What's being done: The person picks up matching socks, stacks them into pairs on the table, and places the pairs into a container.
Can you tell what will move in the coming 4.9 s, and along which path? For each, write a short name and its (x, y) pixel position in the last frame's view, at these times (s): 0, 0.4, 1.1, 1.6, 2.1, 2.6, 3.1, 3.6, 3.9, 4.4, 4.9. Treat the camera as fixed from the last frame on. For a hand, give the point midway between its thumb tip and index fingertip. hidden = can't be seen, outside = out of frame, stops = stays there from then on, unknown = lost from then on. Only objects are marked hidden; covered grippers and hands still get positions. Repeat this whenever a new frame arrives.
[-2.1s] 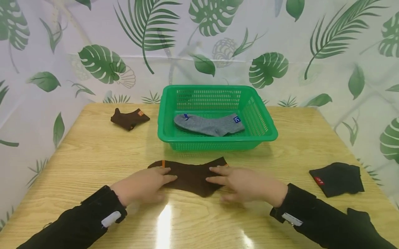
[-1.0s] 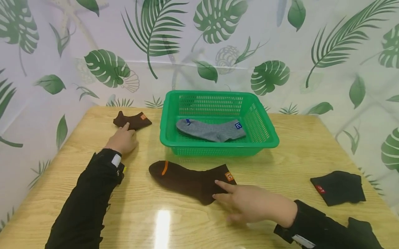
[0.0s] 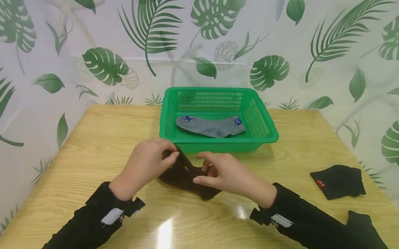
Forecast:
brown sock with orange marks: (182, 162) (195, 163) (195, 180) (195, 179) (199, 180) (196, 173) (193, 175) (195, 173) (192, 173) (195, 164) (194, 176)
left hand: (184, 150) (193, 162) (190, 169) (182, 174) (183, 171) (178, 168) (176, 165) (173, 181) (171, 179) (174, 148) (171, 161)
right hand: (201, 166) (212, 160) (213, 173) (218, 170) (226, 168) (230, 167) (229, 165) (230, 183) (229, 181) (235, 151) (227, 157)

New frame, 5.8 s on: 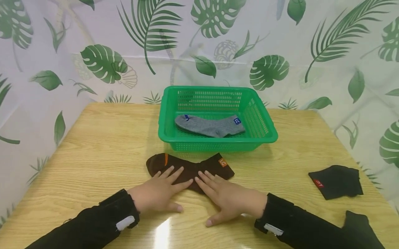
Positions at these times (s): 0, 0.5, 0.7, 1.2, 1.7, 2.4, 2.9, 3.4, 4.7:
brown sock with orange marks: (190, 177) (190, 177) (190, 177) (190, 177) (190, 177) (190, 177) (193, 178) (204, 158) (212, 127)
brown sock with orange marks: (190, 172) (190, 172) (190, 172) (190, 172) (190, 172) (190, 172) (193, 176) (204, 156) (212, 126)
left hand: (196, 189) (196, 174) (192, 165) (185, 166) (202, 179) (174, 156) (165, 162) (168, 139) (194, 119)
right hand: (207, 194) (204, 174) (208, 169) unknown

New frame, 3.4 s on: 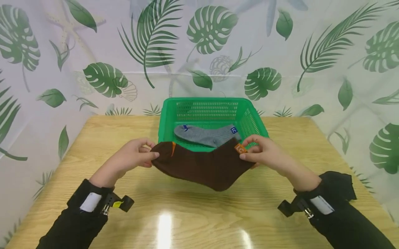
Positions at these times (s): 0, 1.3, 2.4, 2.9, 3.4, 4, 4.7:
brown sock with orange marks: (201, 168) (209, 136) (206, 137) (209, 138) (209, 138) hidden hidden
brown sock with orange marks: (201, 166) (209, 135) stops
navy sock with red marks: (339, 185) (339, 185) (339, 185) (339, 185) (325, 192) (273, 177) (206, 184)
left hand: (168, 150) (192, 128) (198, 141) (202, 137) (184, 170) (197, 179) (203, 185)
right hand: (244, 149) (239, 124) (226, 141) (240, 123) (306, 172) (256, 181) (206, 191)

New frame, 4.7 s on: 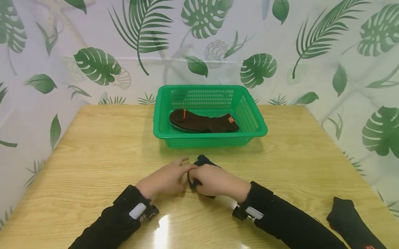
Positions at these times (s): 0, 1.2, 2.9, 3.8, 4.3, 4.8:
navy sock with red marks: (202, 169) (192, 169) (197, 168) stops
left hand: (199, 172) (191, 192) unknown
right hand: (203, 178) (214, 181) (231, 159) (212, 182) (215, 188) (292, 175)

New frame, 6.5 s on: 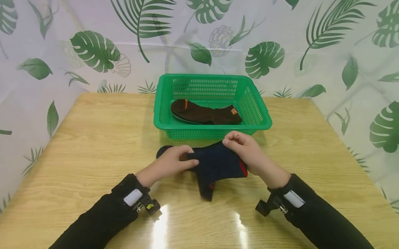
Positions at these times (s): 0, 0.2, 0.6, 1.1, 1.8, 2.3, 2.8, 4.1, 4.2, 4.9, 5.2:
navy sock with red marks: (215, 165) (203, 159) (201, 165) (200, 168) (200, 165) (194, 165) (194, 169) (204, 160) (205, 161) (203, 162) (202, 159)
left hand: (203, 158) (193, 147) (189, 168) (185, 175) (177, 151) (203, 186) (202, 192) (191, 177) (188, 166) (187, 154) (185, 150)
right hand: (228, 142) (226, 140) (225, 157) (231, 160) (235, 150) (199, 153) (180, 152) (231, 152) (231, 153) (234, 152) (235, 148)

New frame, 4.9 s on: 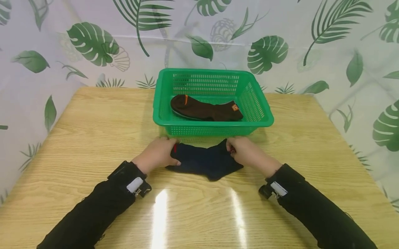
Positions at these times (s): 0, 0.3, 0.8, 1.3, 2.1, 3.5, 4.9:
navy sock with red marks: (201, 169) (201, 169) (201, 169) (201, 169) (201, 169) (201, 169) (206, 161)
left hand: (187, 151) (186, 147) (181, 138) (179, 144) (204, 186) (188, 157) (181, 142)
right hand: (234, 149) (236, 145) (237, 149) (236, 152) (216, 190) (223, 154) (248, 151)

